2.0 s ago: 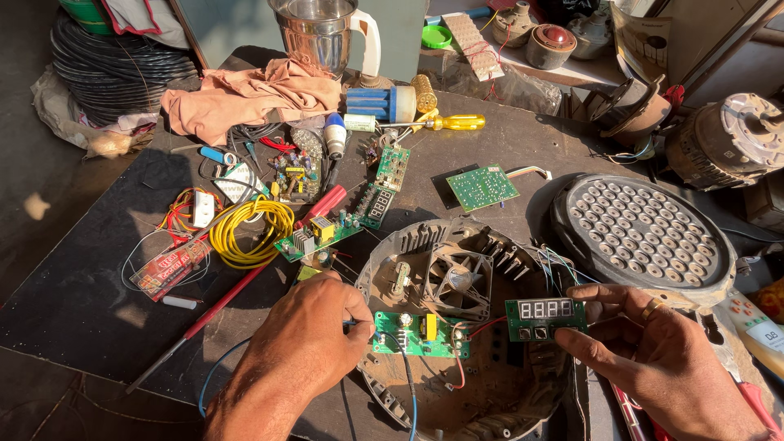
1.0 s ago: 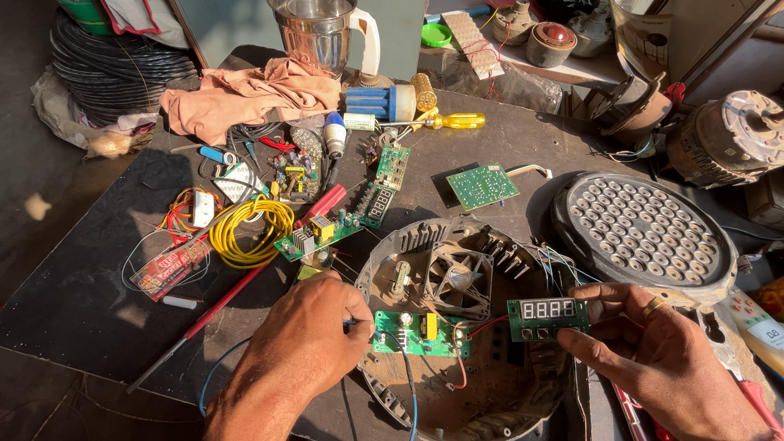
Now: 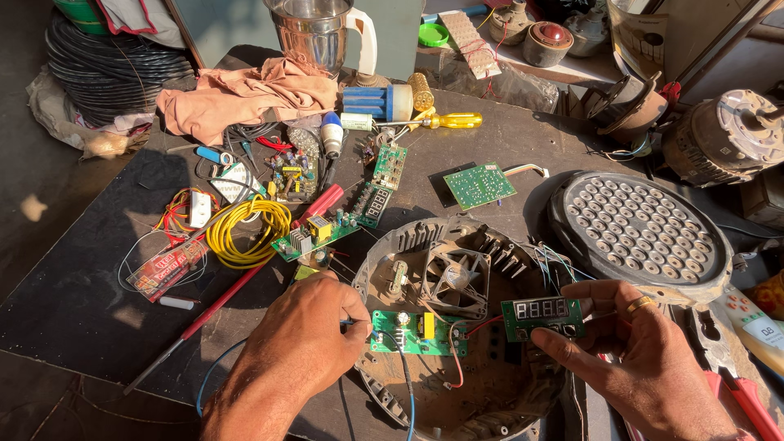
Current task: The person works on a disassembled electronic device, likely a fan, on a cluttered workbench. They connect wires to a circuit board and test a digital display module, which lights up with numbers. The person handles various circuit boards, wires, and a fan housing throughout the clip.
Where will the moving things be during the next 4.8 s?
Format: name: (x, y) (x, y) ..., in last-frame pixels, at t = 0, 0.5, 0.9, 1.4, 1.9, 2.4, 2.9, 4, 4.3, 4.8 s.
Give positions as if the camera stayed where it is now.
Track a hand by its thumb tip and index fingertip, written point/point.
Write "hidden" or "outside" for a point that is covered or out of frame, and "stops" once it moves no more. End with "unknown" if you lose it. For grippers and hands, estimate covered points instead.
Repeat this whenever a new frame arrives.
right hand: (552, 344)/(575, 304) (552, 347)/(573, 303) (549, 346)/(571, 302) (550, 344)/(573, 302) (551, 345)/(573, 303) (553, 346)/(574, 304) (550, 346)/(565, 296) (592, 328)/(580, 301) (599, 329)/(588, 307) (590, 332)/(575, 301)

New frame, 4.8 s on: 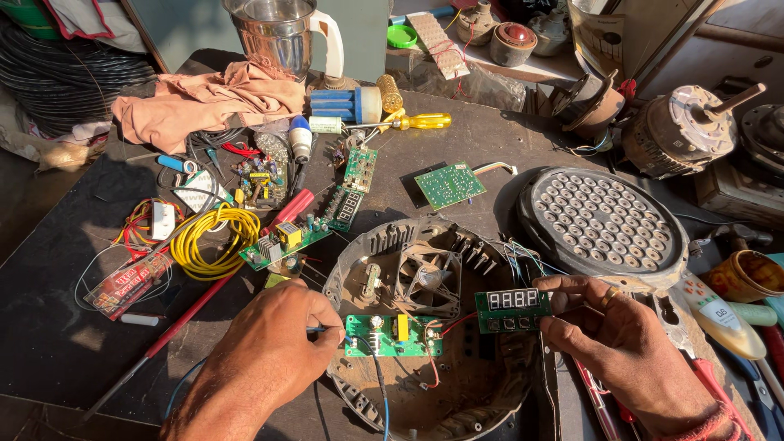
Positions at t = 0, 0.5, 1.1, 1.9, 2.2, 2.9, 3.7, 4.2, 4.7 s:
right hand: (555, 325)/(541, 295) (554, 325)/(541, 294) (553, 324)/(539, 292) (497, 325)/(540, 297) (495, 321)/(539, 295) (504, 329)/(489, 286) (505, 329)/(485, 299) stops

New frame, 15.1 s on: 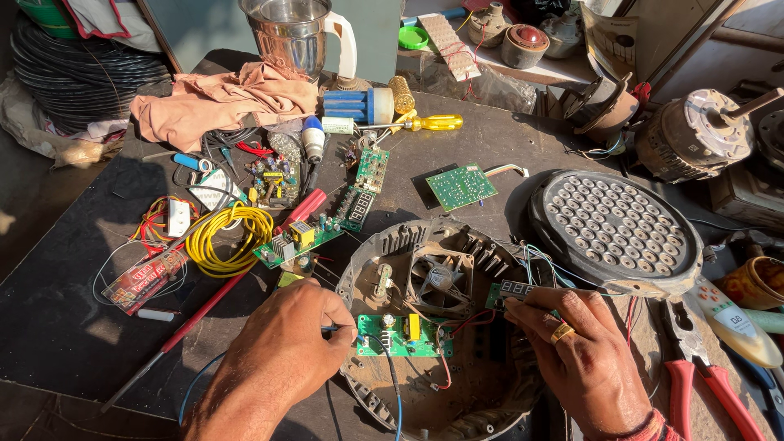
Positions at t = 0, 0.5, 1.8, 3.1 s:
green digital display board with push buttons: (522, 299) (518, 300) (518, 318) (508, 331)
right hand: (526, 327)/(512, 299) (517, 329)/(518, 286) (562, 343)/(559, 311) (551, 345)/(549, 295)

